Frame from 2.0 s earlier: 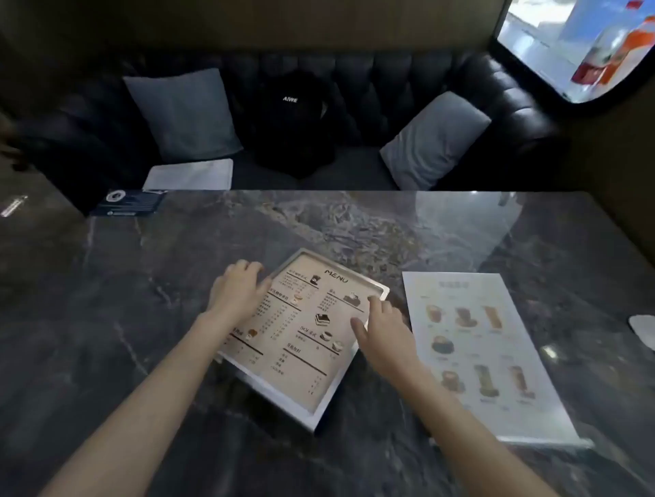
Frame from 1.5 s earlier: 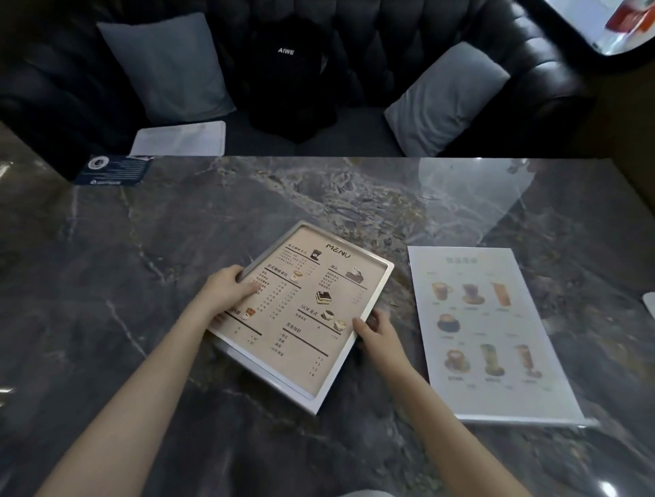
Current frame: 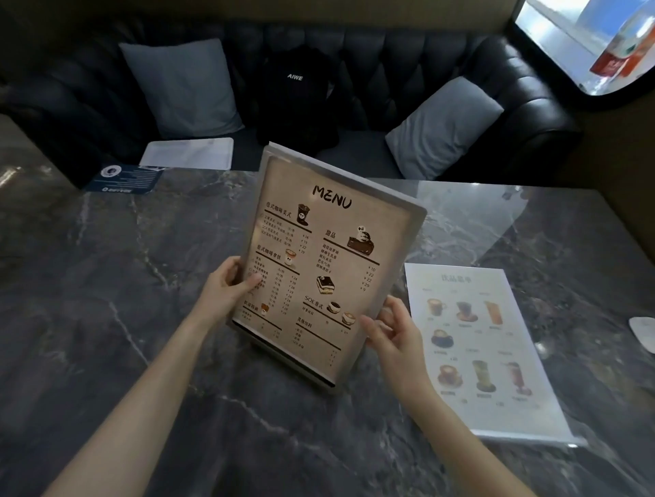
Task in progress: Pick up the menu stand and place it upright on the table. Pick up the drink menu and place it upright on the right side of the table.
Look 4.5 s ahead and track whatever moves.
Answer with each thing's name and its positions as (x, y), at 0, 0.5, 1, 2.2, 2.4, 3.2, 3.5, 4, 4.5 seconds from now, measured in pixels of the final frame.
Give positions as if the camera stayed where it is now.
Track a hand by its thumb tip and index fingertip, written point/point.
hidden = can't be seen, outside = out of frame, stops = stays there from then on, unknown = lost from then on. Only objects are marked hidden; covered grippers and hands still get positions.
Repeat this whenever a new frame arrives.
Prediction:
metal-framed brown menu stand: (315, 275) (295, 297) stops
white acrylic drink menu: (475, 342) (475, 342) (475, 342) (475, 342) (473, 342) (504, 317) (550, 303) outside outside
left hand: (261, 274)/(257, 268) (245, 296)/(244, 282) (247, 298)/(245, 289) (460, 376)/(419, 332) (457, 381)/(410, 341) (478, 364)/(432, 330) (507, 339)/(471, 303) (630, 289)/(599, 275) outside
right hand: (363, 318)/(366, 300) (344, 351)/(347, 334) (343, 353)/(339, 342) (537, 394)/(543, 351) (535, 403)/(538, 362) (556, 393)/(566, 361) (585, 380)/(596, 360) outside outside

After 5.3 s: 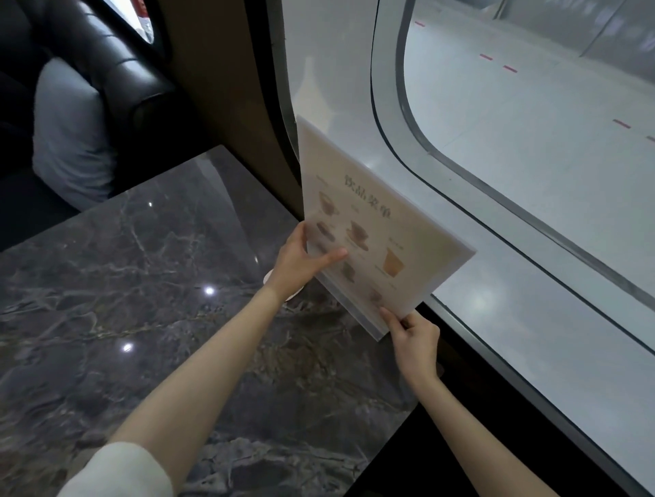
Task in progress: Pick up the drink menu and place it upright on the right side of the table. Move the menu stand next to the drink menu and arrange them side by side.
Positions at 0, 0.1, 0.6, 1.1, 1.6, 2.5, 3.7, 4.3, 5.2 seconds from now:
metal-framed brown menu stand: outside outside outside outside outside outside outside outside (150, 218)
left hand: (346, 252)/(325, 223) (344, 250)/(324, 222) (342, 258)/(317, 230) (257, 325)/(253, 326) outside outside outside outside (51, 206)/(80, 206)
right hand: (383, 309)/(382, 313) (382, 307)/(380, 310) (381, 313)/(385, 312) (334, 350)/(337, 349) (63, 485)/(73, 428) outside outside outside (209, 306)/(195, 290)

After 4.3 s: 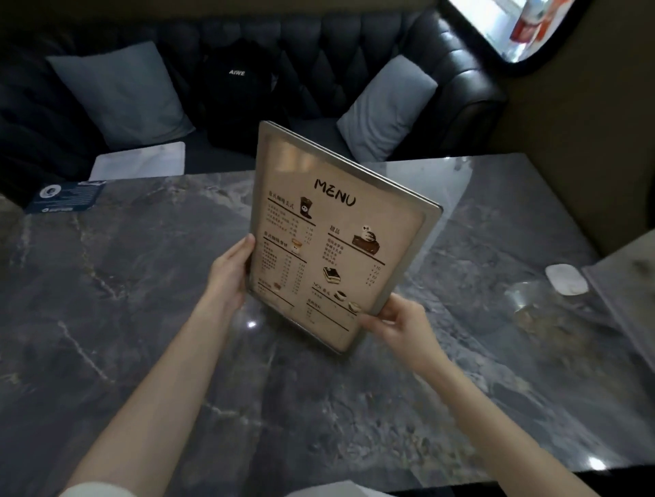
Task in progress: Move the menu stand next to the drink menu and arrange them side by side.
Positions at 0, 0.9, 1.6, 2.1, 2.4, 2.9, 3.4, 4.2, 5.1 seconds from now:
metal-framed brown menu stand: (323, 248) (649, 168) (654, 161) (623, 163) (616, 167) (614, 168) (631, 167) (652, 164) outside
left hand: (254, 237)/(267, 238) (525, 143)/(529, 150) (571, 140)/(569, 147) (549, 145)/(557, 150) (545, 150)/(549, 156) (545, 153)/(538, 157) (576, 190)/(555, 202) (555, 213)/(552, 222) (579, 216)/(565, 227)
right hand: (360, 318)/(356, 299) (631, 250)/(653, 231) (627, 233)/(630, 223) (598, 229)/(599, 224) (594, 230)/(595, 225) (594, 229)/(598, 220) (622, 220)/(615, 214) outside outside

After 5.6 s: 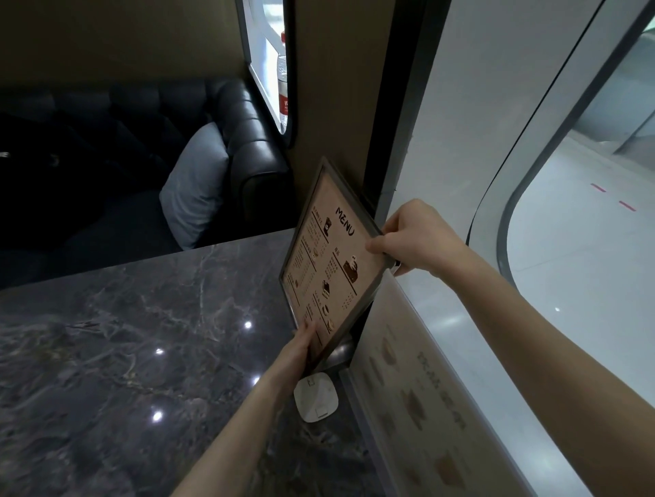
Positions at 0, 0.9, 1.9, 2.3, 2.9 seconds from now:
metal-framed brown menu stand: (329, 271) (331, 280) (336, 304) stops
white acrylic drink menu: (413, 416) (413, 416) (417, 425) (400, 425) (404, 418)
left hand: (315, 320)/(324, 321) (323, 341)/(323, 364) (381, 464)/(366, 415) (360, 473)/(345, 423) (349, 453)/(341, 415)
right hand: (364, 240)/(378, 246) (376, 240)/(385, 255) (425, 316)/(432, 325) (415, 314)/(426, 321) (430, 298)/(428, 314)

